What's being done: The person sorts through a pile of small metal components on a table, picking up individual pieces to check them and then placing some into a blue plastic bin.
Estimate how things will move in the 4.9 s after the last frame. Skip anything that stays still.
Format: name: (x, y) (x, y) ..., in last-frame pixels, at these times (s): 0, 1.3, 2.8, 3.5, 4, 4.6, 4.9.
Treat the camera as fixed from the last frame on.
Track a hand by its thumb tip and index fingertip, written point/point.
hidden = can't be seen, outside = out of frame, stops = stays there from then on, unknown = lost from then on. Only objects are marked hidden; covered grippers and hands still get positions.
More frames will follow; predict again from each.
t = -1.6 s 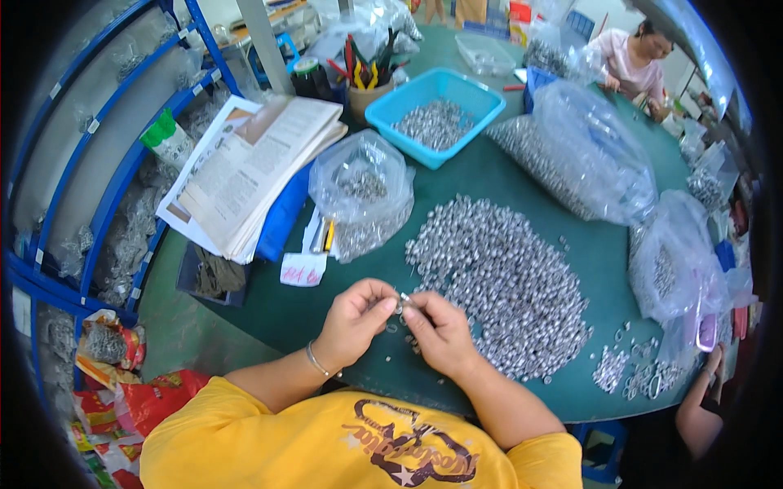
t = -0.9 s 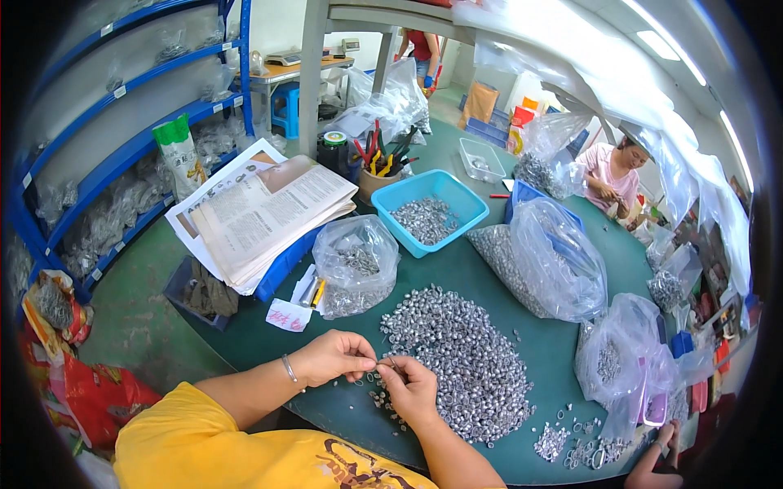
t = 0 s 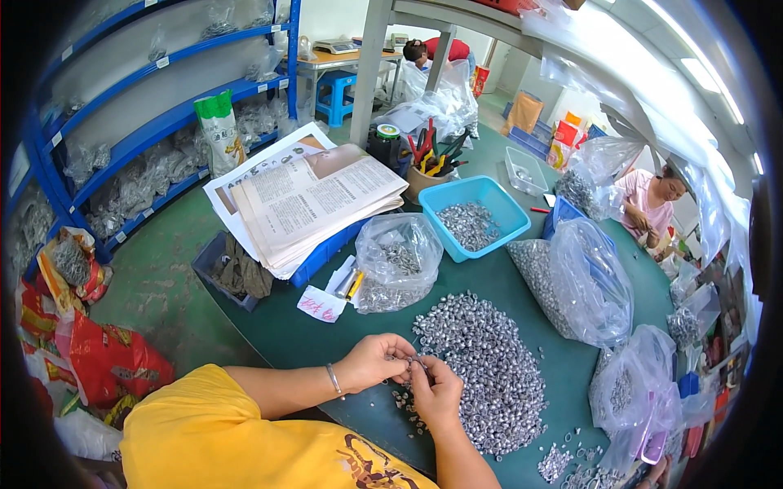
small silver metal piece: (414, 358) (423, 364) (450, 360) (453, 364) (450, 362) (460, 362) (462, 361)
left hand: (408, 361)/(414, 356) (416, 365)/(418, 364) (440, 378)/(434, 372) (442, 372)/(437, 372) (446, 376)/(439, 377) (449, 379)/(441, 376) (449, 386)/(448, 380)
right hand: (415, 366)/(419, 363) (426, 365)/(430, 376) (451, 360)/(452, 375) (455, 363)/(457, 373) (448, 363)/(449, 377) (463, 366)/(463, 381) (466, 366)/(464, 381)

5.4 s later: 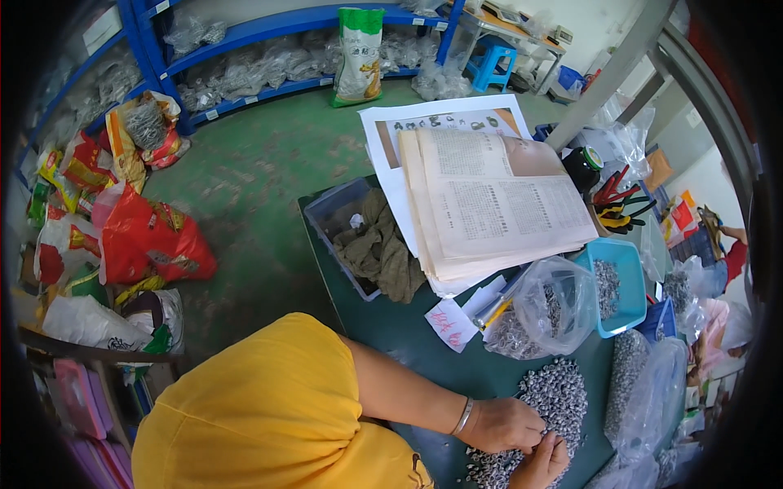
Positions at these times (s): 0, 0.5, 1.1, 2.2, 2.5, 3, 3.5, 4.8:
small silver metal piece: (546, 432) (546, 425) (646, 368) hidden hidden hidden hidden hidden
bunch of oval metal rings: hidden hidden hidden (518, 406) (513, 422) (521, 408) hidden (482, 389)
left hand: (526, 451)/(525, 442) (534, 427)/(535, 420) (532, 393)/(538, 392) (529, 377)/(535, 402) (518, 414)/(531, 417) (533, 400)/(539, 402) (539, 369)/(539, 369) (487, 409)/(492, 405)
right hand: (549, 434)/(535, 447) (546, 431)/(545, 427) (648, 373)/(654, 369) (566, 400)/(565, 388) (527, 429)/(533, 423) (530, 468)/(539, 458) (515, 437)/(517, 436) (561, 447)/(557, 437)

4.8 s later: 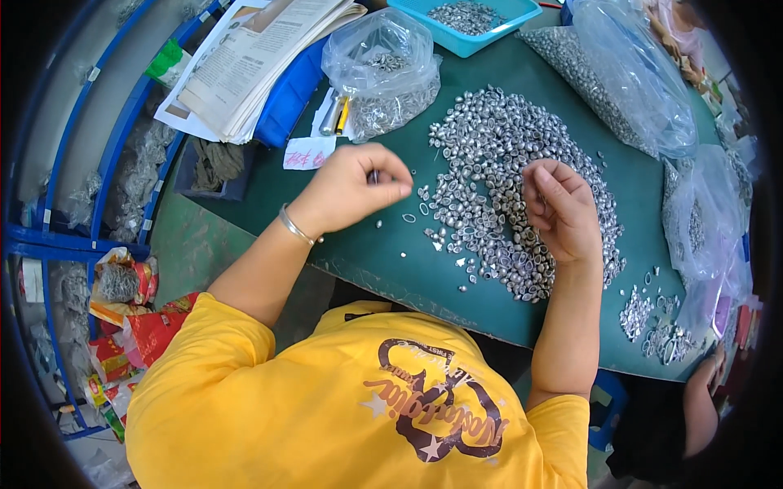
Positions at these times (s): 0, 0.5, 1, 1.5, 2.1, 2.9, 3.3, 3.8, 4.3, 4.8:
bunch of oval metal rings: (373, 177) (385, 188) (397, 199) (409, 210) (387, 171) (435, 190) (434, 191) (435, 190) (439, 197) (439, 205)
left hand: (404, 191)/(405, 183) (413, 204)/(420, 200) (415, 203)/(425, 200) (414, 191)/(430, 187) (407, 183)/(411, 180) (461, 205)/(463, 200) (456, 208)/(459, 202) (460, 207)/(464, 200) (463, 212)/(467, 205) (462, 224)/(467, 218)
right hand: (544, 169)/(529, 163) (487, 232)/(482, 226) (479, 231)/(477, 226) (485, 207)/(480, 203) (537, 200)/(526, 183) (486, 219)/(491, 214) (487, 206)/(485, 195) (542, 192)/(536, 175) (508, 240)/(508, 236) (525, 252)/(516, 248)

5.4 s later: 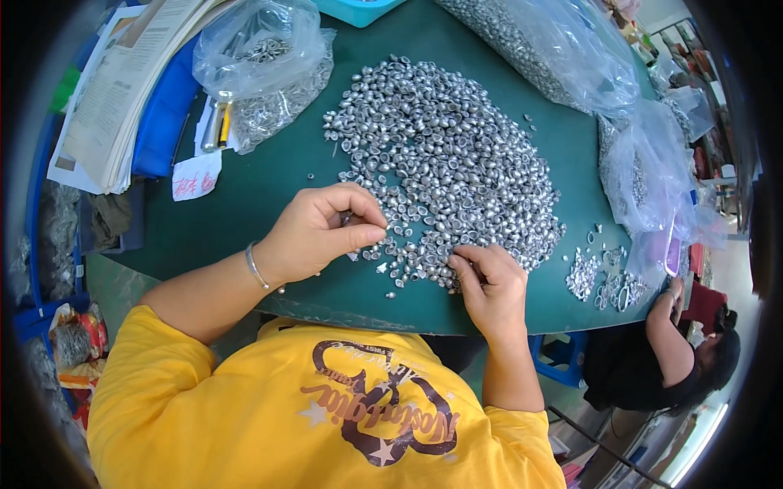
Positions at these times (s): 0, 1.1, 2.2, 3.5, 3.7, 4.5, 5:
bunch of oval metal rings: (346, 219) (347, 206) hidden hidden hidden (363, 265) (357, 245)
left hand: (376, 237)/(379, 228) (370, 214)/(383, 201) (418, 238)/(425, 233) (409, 269)/(416, 260) (404, 269)/(411, 261) (378, 247)/(390, 247) (411, 231)/(416, 234)
right hand: (459, 261)/(464, 253) (496, 262)/(494, 251) (458, 249)/(451, 234) (471, 248)/(459, 246) (476, 249)/(462, 237) (441, 236)/(437, 232) (437, 227)/(433, 225)

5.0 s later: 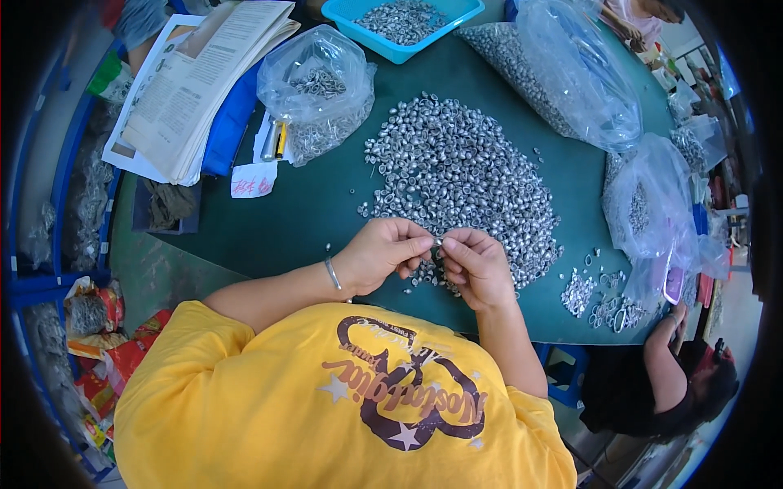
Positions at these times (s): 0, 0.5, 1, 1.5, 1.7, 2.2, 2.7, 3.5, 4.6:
bunch of oval metal rings: (385, 249) (383, 234) (380, 219) (393, 227) (386, 215) (384, 221) (409, 251) (300, 76) hidden
left hand: (428, 241)/(432, 244) (409, 216)/(413, 213) (405, 223)/(407, 218) (416, 237)/(416, 231) (407, 220)/(408, 214) (403, 226)/(404, 219) (414, 222)/(432, 240) (299, 53)/(304, 41) (395, 239)/(397, 232)
right hand: (449, 240)/(447, 238) (421, 258)/(421, 250) (440, 238)/(431, 231) (453, 234)/(446, 228) (451, 228)/(444, 228) (429, 239)/(430, 233) (436, 236)/(429, 239) (516, 264)/(510, 260) (466, 228)/(476, 207)

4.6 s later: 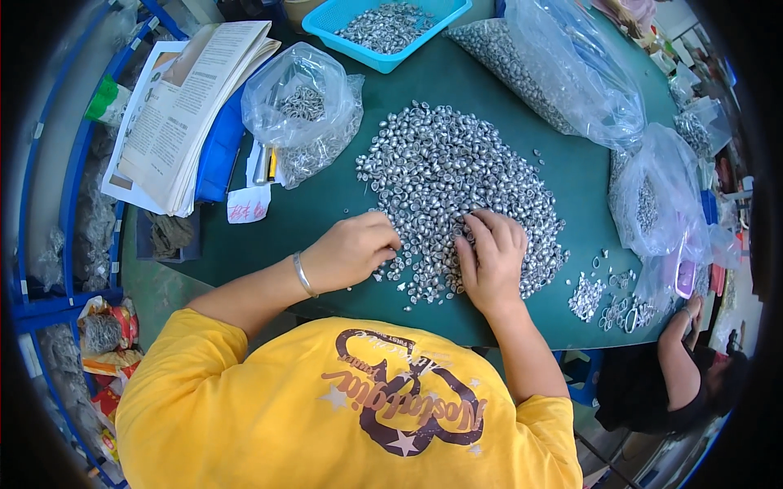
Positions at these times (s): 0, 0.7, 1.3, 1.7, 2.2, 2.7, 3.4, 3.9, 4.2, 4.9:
silver domed metal cap: hidden (412, 237) (416, 254) (397, 231) hidden hidden hidden hidden hidden hidden
silver domed metal cap: hidden (446, 232) (440, 247) hidden hidden hidden hidden hidden hidden hidden
silver domed metal cap: hidden hidden hidden hidden hidden (431, 216) (420, 222) (389, 192) (385, 197) (396, 208)
silver domed metal cap: hidden hidden hidden hidden hidden hidden hidden hidden (421, 210) (434, 228)
left hand: (393, 256)/(394, 249) (404, 239)/(411, 223) (407, 250)/(417, 240) (392, 236)/(407, 224) (416, 213)/(414, 205) (424, 210)/(438, 204) (408, 221)/(420, 215) (380, 191)/(391, 183) (374, 198)/(386, 186) (386, 210)/(394, 199)
right hand: (464, 240)/(473, 218) (452, 230)/(442, 221) (444, 243)/(432, 237) (478, 237)/(460, 231) (440, 206)/(438, 200) (455, 216)/(447, 211) (451, 225)/(455, 214) (452, 232)/(451, 221) (437, 220)/(432, 211) (437, 224)/(426, 217)

